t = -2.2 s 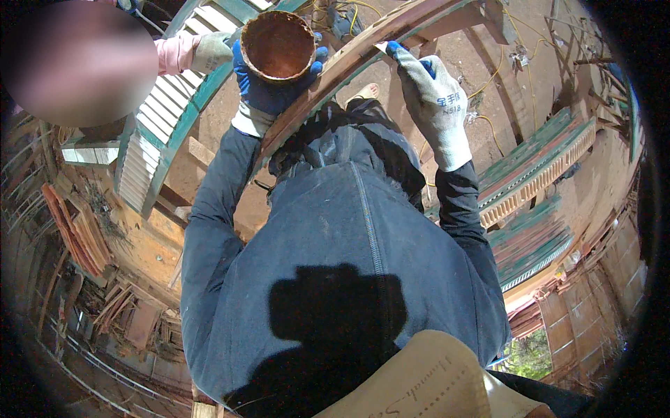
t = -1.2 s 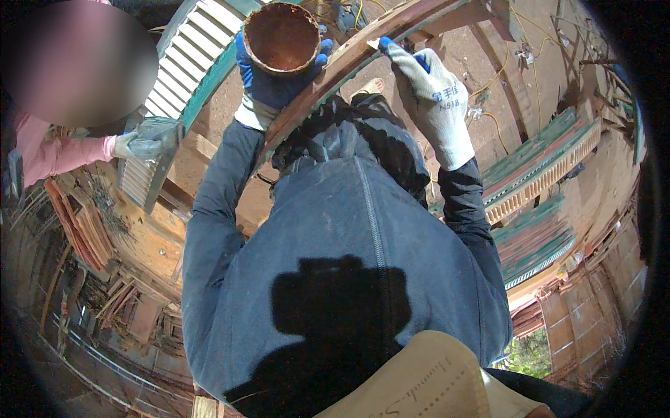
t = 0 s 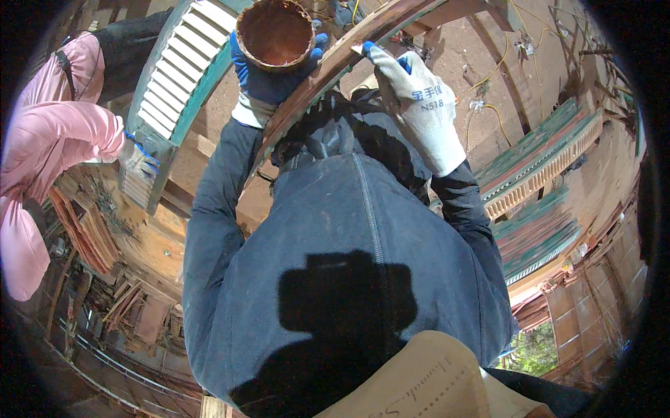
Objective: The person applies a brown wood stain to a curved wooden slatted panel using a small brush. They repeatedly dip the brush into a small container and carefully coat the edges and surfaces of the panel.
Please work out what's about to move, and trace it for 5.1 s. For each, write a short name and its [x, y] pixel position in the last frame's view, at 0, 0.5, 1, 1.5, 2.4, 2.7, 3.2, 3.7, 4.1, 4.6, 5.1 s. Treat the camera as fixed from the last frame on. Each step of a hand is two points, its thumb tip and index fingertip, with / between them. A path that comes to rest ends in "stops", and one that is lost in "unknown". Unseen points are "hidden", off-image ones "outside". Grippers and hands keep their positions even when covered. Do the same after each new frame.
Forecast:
small flat applicator tool: [360, 49] [365, 51] [364, 54] [377, 41] [369, 53] [372, 47] [379, 45] [374, 46] [397, 42] [408, 22] [409, 20]
left hand: [283, 50]/[284, 21] [263, 41]/[294, 18] [266, 43]/[296, 19] [253, 37]/[277, 20] [305, 54]/[283, 18] [308, 54]/[290, 18] [310, 54]/[295, 21] [287, 37]/[297, 16] [311, 52]/[309, 25] [246, 36]/[282, 21] [282, 41]/[290, 19]
right hand: [386, 74]/[373, 49] [373, 85]/[367, 65] [372, 86]/[366, 58] [384, 75]/[383, 42] [388, 77]/[380, 58] [401, 68]/[387, 57] [414, 65]/[394, 47] [406, 63]/[385, 48] [424, 66]/[408, 46] [437, 46]/[429, 31] [443, 37]/[431, 21]

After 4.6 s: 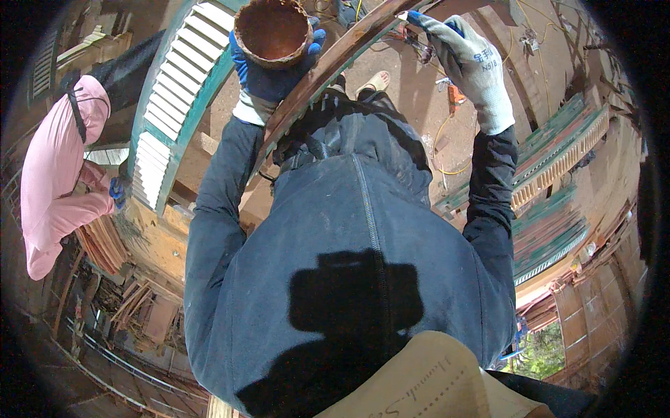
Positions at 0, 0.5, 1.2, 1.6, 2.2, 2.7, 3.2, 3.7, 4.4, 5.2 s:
small flat applicator tool: [405, 17] [407, 15] [404, 11] [403, 15] [402, 39] [387, 20] [383, 15] [390, 15] [382, 17] [437, 16]
left hand: [247, 37]/[282, 22] [281, 41]/[289, 19] [283, 36]/[295, 13] [262, 32]/[291, 14] [274, 32]/[292, 13] [308, 46]/[305, 20] [267, 29]/[289, 11] [251, 23]/[288, 8] [251, 29]/[268, 4] [248, 25]/[271, 1]
right hand: [435, 40]/[426, 25] [441, 31]/[428, 15] [436, 32]/[416, 13] [437, 36]/[422, 20] [420, 55]/[413, 33] [403, 29]/[392, 16] [400, 25]/[391, 14] [408, 28]/[393, 11] [408, 31]/[392, 17] [433, 14]/[431, 9]

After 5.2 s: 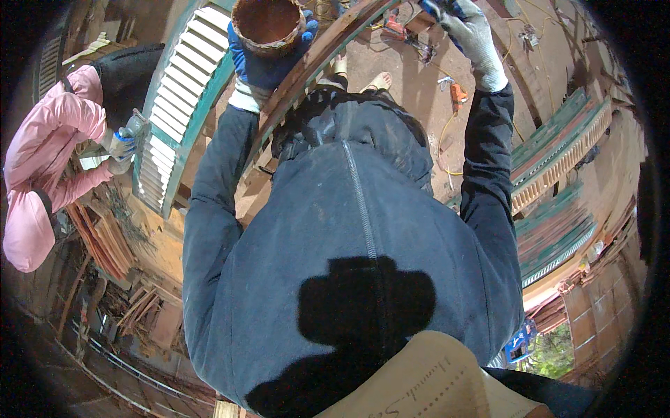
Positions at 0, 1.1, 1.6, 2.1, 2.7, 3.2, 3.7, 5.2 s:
small round container of brown stain: [268, 23] [267, 21] [264, 22] [264, 22] [248, 29] [215, 49] outside outside
small flat applicator tool: [429, 7] hidden hidden hidden hidden outside outside hidden
left hand: [248, 25]/[269, 2] [260, 27]/[275, 4] [259, 32]/[270, 7] [248, 25]/[271, 4] [220, 37]/[264, 16] [240, 47]/[227, 27] outside outside
right hand: [425, 6]/[423, 0] outside outside outside outside outside outside unknown

